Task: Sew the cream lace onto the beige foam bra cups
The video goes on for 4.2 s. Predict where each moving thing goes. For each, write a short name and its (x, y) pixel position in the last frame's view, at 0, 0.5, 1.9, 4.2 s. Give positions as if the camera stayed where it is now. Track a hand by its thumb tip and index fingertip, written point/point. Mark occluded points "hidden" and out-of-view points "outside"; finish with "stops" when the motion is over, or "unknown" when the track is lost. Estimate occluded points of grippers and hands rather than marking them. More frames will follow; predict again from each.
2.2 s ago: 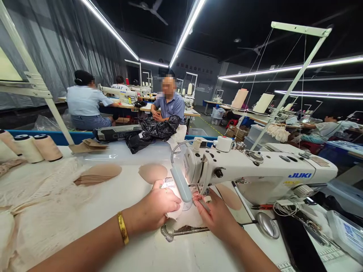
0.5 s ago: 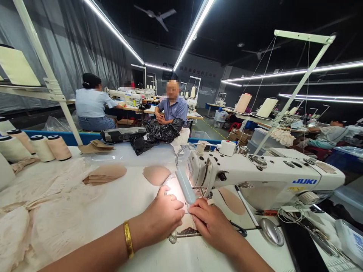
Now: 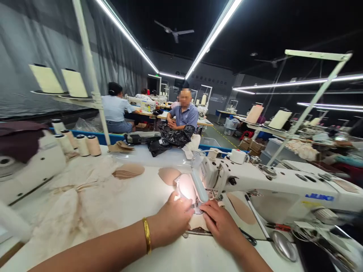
cream lace piece: hidden hidden (162, 232) outside
left hand: (193, 227)/(191, 217) outside/(137, 244) unknown
right hand: (209, 215)/(200, 212) (199, 230)/(192, 231) (180, 211)/(182, 219) outside

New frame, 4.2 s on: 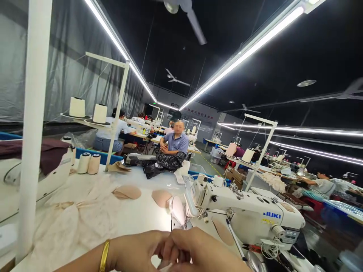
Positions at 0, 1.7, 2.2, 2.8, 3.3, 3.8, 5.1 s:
beige foam bra cup: hidden hidden hidden (180, 243) (183, 238) (182, 233) (184, 221)
cream lace piece: (164, 264) hidden hidden (156, 222) (159, 220) (162, 216) (168, 205)

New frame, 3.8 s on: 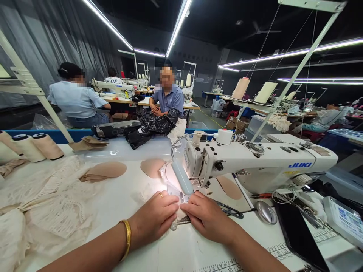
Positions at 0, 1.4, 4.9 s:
beige foam bra cup: (177, 204) (179, 189) hidden
cream lace piece: (149, 193) (156, 177) hidden
right hand: (192, 211)/(182, 213) (193, 202)/(186, 203) unknown

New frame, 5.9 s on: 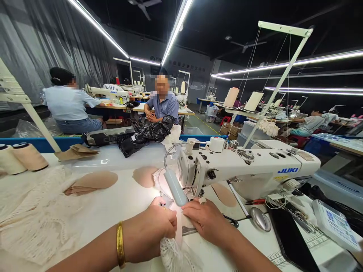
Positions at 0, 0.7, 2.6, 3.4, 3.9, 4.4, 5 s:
beige foam bra cup: (178, 225) (178, 221) (181, 211) (177, 215) (177, 216) (180, 216) (180, 214)
cream lace piece: (175, 255) (179, 251) (186, 217) (179, 221) (186, 223) (188, 222) (189, 220)
left hand: (167, 243)/(162, 248) (168, 236)/(163, 241) unknown

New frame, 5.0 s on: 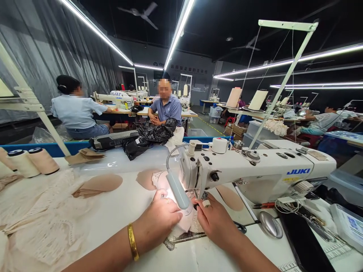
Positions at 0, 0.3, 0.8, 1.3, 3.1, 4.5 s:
beige foam bra cup with lace: (158, 179) (158, 179) (158, 179) (158, 179) hidden (149, 205)
beige foam bra cup: (184, 217) (185, 217) (185, 217) (185, 218) (171, 200) (177, 206)
cream lace piece: (193, 223) (194, 224) (194, 224) (194, 224) hidden (186, 223)
left hand: (169, 215)/(173, 222) (172, 215)/(174, 224) (170, 218)/(174, 224) (168, 219)/(172, 224) (168, 217)/(162, 223) (177, 204)/(179, 214)
right hand: (201, 207)/(191, 203) (201, 206)/(192, 204) (201, 206)/(192, 203) (200, 208)/(192, 206) (196, 211)/(187, 211) (196, 213)/(188, 215)

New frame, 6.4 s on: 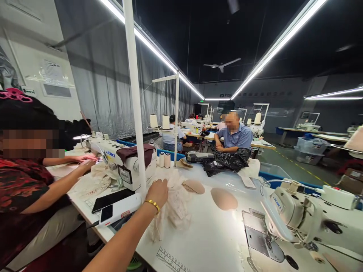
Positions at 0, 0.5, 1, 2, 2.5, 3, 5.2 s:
cream lace piece: (175, 198) (172, 195) (210, 214) (229, 217) (213, 206) (237, 263) (243, 254)
left hand: (169, 189)/(167, 185) (168, 168)/(166, 168) (206, 186)/(211, 185) (205, 212)/(201, 211) unknown

